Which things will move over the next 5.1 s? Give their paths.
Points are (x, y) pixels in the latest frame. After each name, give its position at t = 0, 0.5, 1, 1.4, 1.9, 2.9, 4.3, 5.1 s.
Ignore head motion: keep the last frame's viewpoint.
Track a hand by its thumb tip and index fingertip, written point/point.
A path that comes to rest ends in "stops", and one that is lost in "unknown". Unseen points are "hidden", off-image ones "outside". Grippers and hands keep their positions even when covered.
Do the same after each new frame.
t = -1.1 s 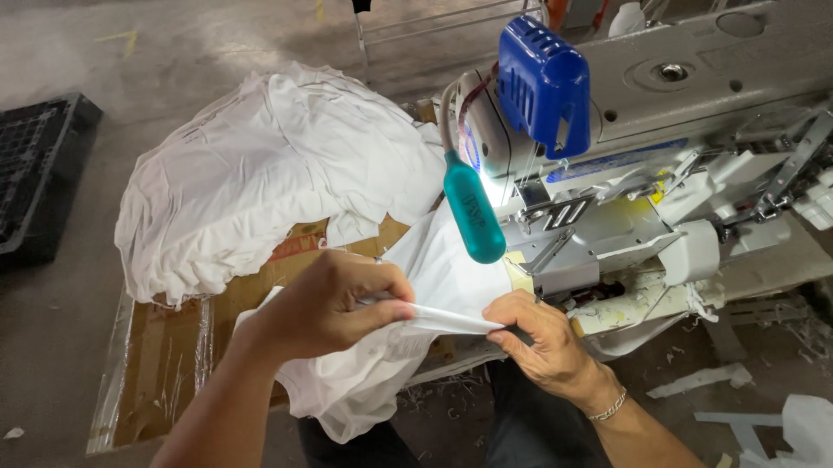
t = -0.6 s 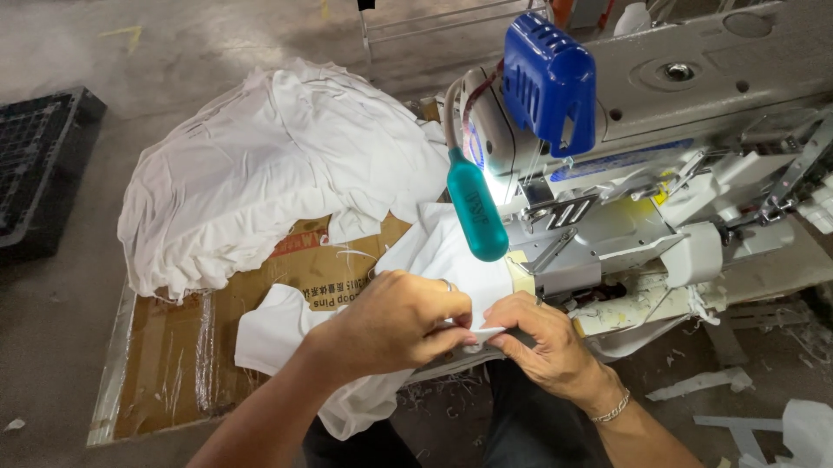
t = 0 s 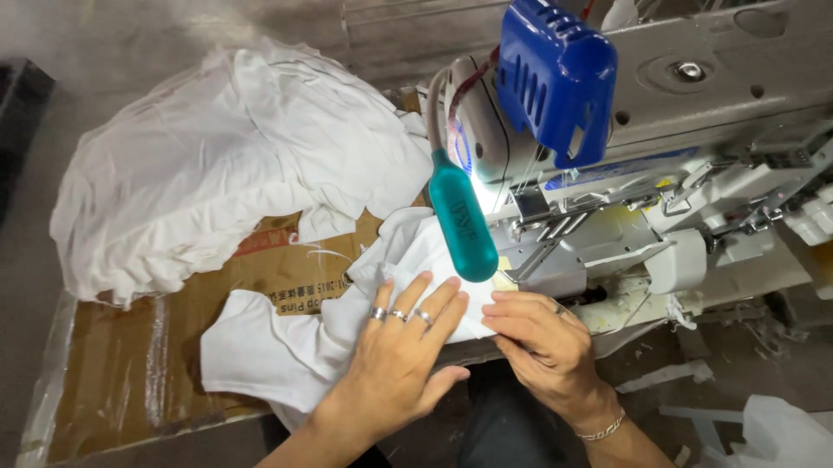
white T-shirt: (341, 325) (335, 319) (326, 318) (323, 320) (323, 314) (283, 411) outside outside
left hand: (464, 373)/(464, 298) (457, 348)/(453, 279) (455, 341)/(453, 262) (455, 325)/(449, 254) (440, 280)/(452, 244) (342, 353)/(357, 365) outside outside
right hand: (494, 324)/(485, 322) (488, 297)/(480, 296) (481, 285)/(479, 284) (486, 275)/(484, 274) (490, 280)/(492, 274) (376, 389)/(357, 320) outside outside

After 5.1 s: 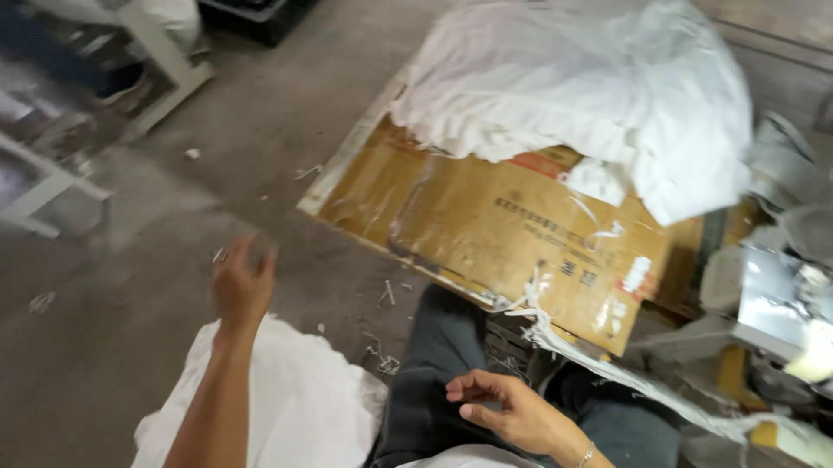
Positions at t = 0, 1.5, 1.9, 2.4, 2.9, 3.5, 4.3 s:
white T-shirt: (579, 85) (564, 92) (534, 113) (534, 265) (537, 251) (549, 250) (570, 258)
left hand: (272, 253)/(258, 234) (404, 78)/(401, 96) (356, 146)/(349, 156) (487, 336)/(480, 325) (449, 248)/(449, 212) (488, 194)/(489, 202) (534, 293)/(520, 217)
right hand: (462, 406)/(450, 392) (650, 432)/(637, 405) (634, 419)/(623, 390) (607, 402)/(599, 374) (524, 335)/(531, 298) (507, 292)/(522, 263) (560, 256)/(548, 252)

